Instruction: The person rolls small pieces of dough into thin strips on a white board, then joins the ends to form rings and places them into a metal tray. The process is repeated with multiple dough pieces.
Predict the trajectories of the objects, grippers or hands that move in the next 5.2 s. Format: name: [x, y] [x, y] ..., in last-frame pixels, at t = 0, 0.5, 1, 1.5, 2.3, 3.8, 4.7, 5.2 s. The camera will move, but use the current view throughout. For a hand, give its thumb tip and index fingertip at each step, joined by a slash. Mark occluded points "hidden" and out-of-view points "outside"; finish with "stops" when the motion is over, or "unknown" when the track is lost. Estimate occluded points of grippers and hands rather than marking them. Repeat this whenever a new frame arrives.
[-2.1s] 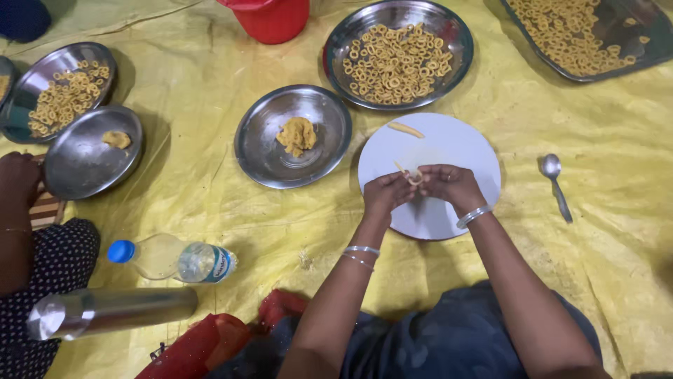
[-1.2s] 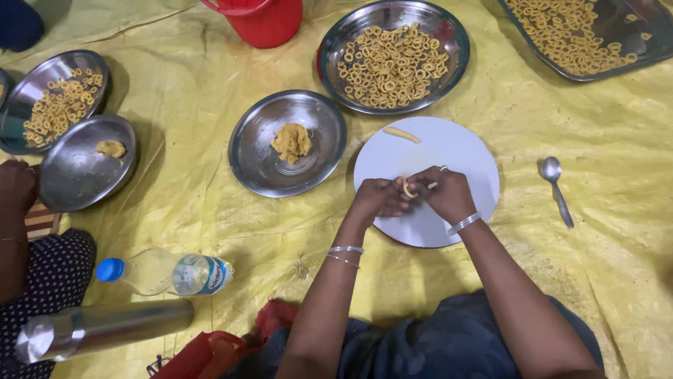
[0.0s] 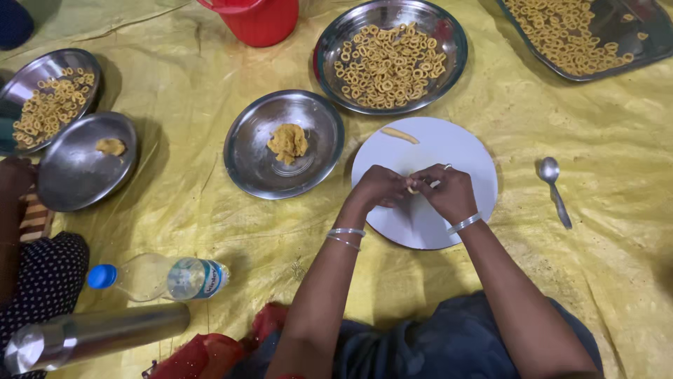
small dough strip shaped into a ring: [412, 188] [415, 195] [409, 194] [400, 151] hidden hidden hidden hidden
long yellow dough strip: [400, 135] [400, 135] [400, 135] [400, 135] [400, 135] [400, 135] [408, 173] [408, 178]
left hand: [410, 181]/[407, 186] [414, 187]/[410, 196] [412, 191]/[405, 195] [402, 151]/[396, 154] [380, 94]/[380, 88] [421, 148]/[423, 136] [406, 184]/[408, 181] [412, 181]/[413, 175]
right hand: [410, 183]/[413, 178] [415, 187]/[409, 176] [428, 177]/[426, 175] [424, 188]/[423, 185] [430, 180]/[425, 178] [434, 172]/[432, 163] [451, 160]/[449, 153] [451, 158]/[449, 152]

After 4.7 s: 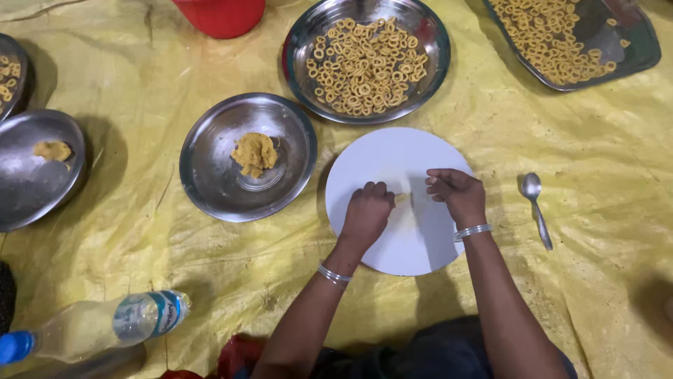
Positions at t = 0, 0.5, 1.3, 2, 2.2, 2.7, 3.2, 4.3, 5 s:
long yellow dough strip: [389, 196] [388, 201] [387, 210] [391, 223] [393, 226] [384, 189] [387, 224] [382, 209] [388, 195]
left hand: [387, 207]/[388, 204] [392, 203]/[393, 197] [438, 212]/[405, 169] [420, 177]/[392, 138] [441, 232]/[404, 193] [431, 184]/[414, 142] [442, 240]/[415, 195] [427, 230]/[402, 188] [428, 224]/[411, 184]
right hand: [434, 181]/[432, 174] [434, 180]/[432, 172] [460, 173]/[460, 160] [471, 171]/[471, 171] [476, 172]/[474, 173] [478, 172]/[474, 175] stops

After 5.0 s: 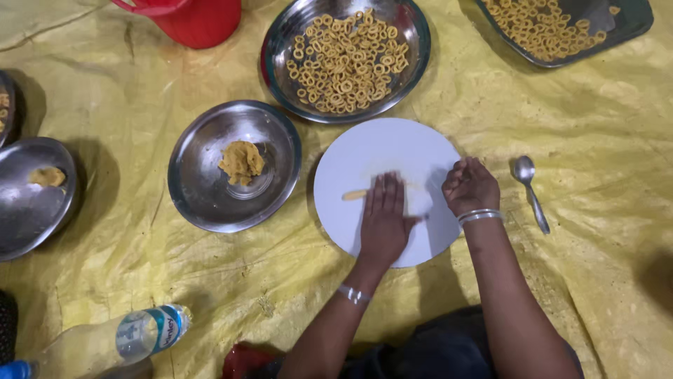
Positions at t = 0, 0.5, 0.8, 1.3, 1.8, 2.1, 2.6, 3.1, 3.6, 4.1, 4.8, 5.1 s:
long yellow dough strip: [375, 192] [376, 188] [380, 187] [379, 180] [377, 173] [378, 196] [380, 188] [373, 171] [384, 209] [375, 166] [380, 182] [369, 216]
left hand: [420, 217]/[399, 178] [423, 214]/[399, 174] [410, 216]/[383, 174] [408, 196]/[384, 160] [401, 185]/[378, 153] [399, 227]/[379, 193] [398, 215]/[377, 176] [382, 146]/[356, 110] [399, 232]/[374, 192] [386, 143]/[357, 107] [392, 178]/[372, 138] [384, 234]/[355, 197]
right hand: [473, 158]/[469, 162] [472, 158]/[469, 162] [473, 158]/[470, 162] [471, 158]/[469, 162] [472, 159]/[472, 167] [469, 160]/[470, 168] [471, 161]/[470, 168] [469, 163]/[469, 170] [467, 159]/[465, 167] [468, 158]/[468, 169] [418, 182]/[426, 170] [419, 174]/[434, 163]

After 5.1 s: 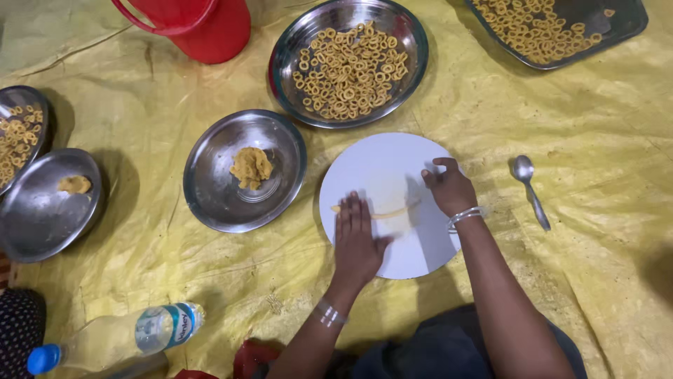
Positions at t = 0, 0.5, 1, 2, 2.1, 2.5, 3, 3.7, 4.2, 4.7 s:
long yellow dough strip: [375, 215] [387, 184] [381, 209] [379, 186] [380, 188] [384, 223] [381, 197] [380, 203] [373, 211] [378, 227]
left hand: [391, 233]/[362, 198] [398, 168]/[379, 134] [383, 224]/[367, 185] [427, 152]/[398, 119] [426, 158]/[397, 123] [438, 224]/[407, 185] [436, 170]/[408, 135] [419, 163]/[389, 135] [354, 197]/[328, 175] [354, 198]/[326, 176]
right hand: [424, 174]/[439, 164] [427, 169]/[441, 161] [428, 166]/[443, 161] [457, 149]/[464, 147] [457, 149]/[463, 148] [461, 148]/[466, 147] [479, 140]/[481, 142] [471, 145]/[471, 143] [368, 195]/[389, 155] [368, 226]/[384, 185]

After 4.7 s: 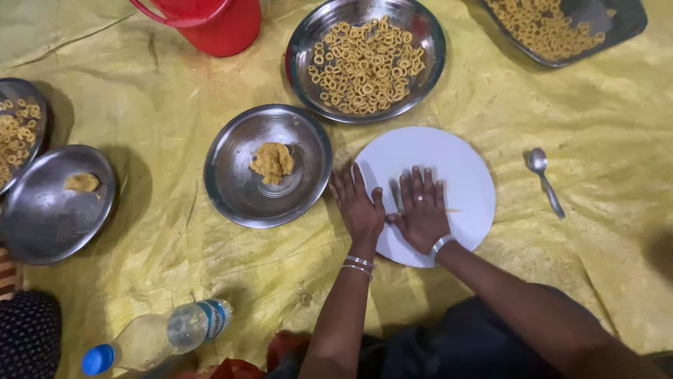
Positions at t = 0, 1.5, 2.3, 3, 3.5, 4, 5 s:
long yellow dough strip: [404, 213] [397, 195] [401, 190] [407, 190] [405, 191] stops
left hand: [382, 184]/[353, 162] [358, 186]/[340, 171] [356, 209]/[343, 200] [398, 227]/[375, 186] [385, 207]/[374, 180] [388, 222]/[373, 185] [398, 224]/[381, 192]
right hand: [391, 212]/[407, 172] [425, 164]/[459, 139] [432, 211]/[453, 187] [435, 211]/[452, 189] [432, 219]/[452, 191] [423, 219]/[448, 187] [408, 236]/[425, 198]

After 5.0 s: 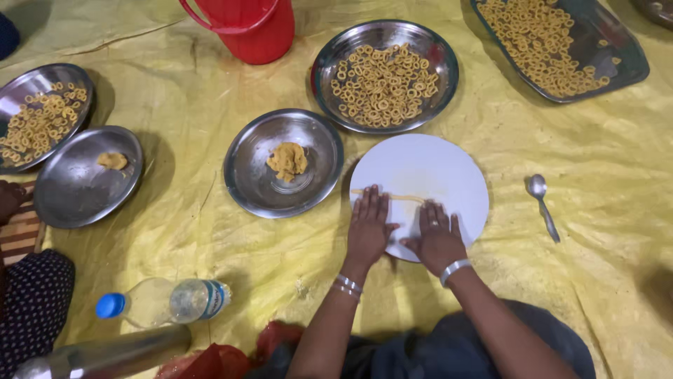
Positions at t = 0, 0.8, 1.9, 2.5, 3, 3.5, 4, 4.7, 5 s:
long yellow dough strip: [403, 197] [400, 193] [404, 193] [406, 190] [407, 195] [406, 192] [406, 183] [406, 190] [407, 197]
left hand: [398, 224]/[384, 194] [423, 221]/[406, 187] [410, 213]/[393, 184] [418, 210]/[400, 179] [417, 220]/[406, 185] [423, 213]/[404, 179] [422, 197]/[404, 165] [404, 209]/[391, 174] [402, 219]/[395, 193]
right hand: [406, 239]/[425, 205] [482, 174]/[485, 160] [466, 179]/[468, 164] [467, 182]/[465, 164] [465, 184]/[463, 165] [462, 177]/[464, 166] stops

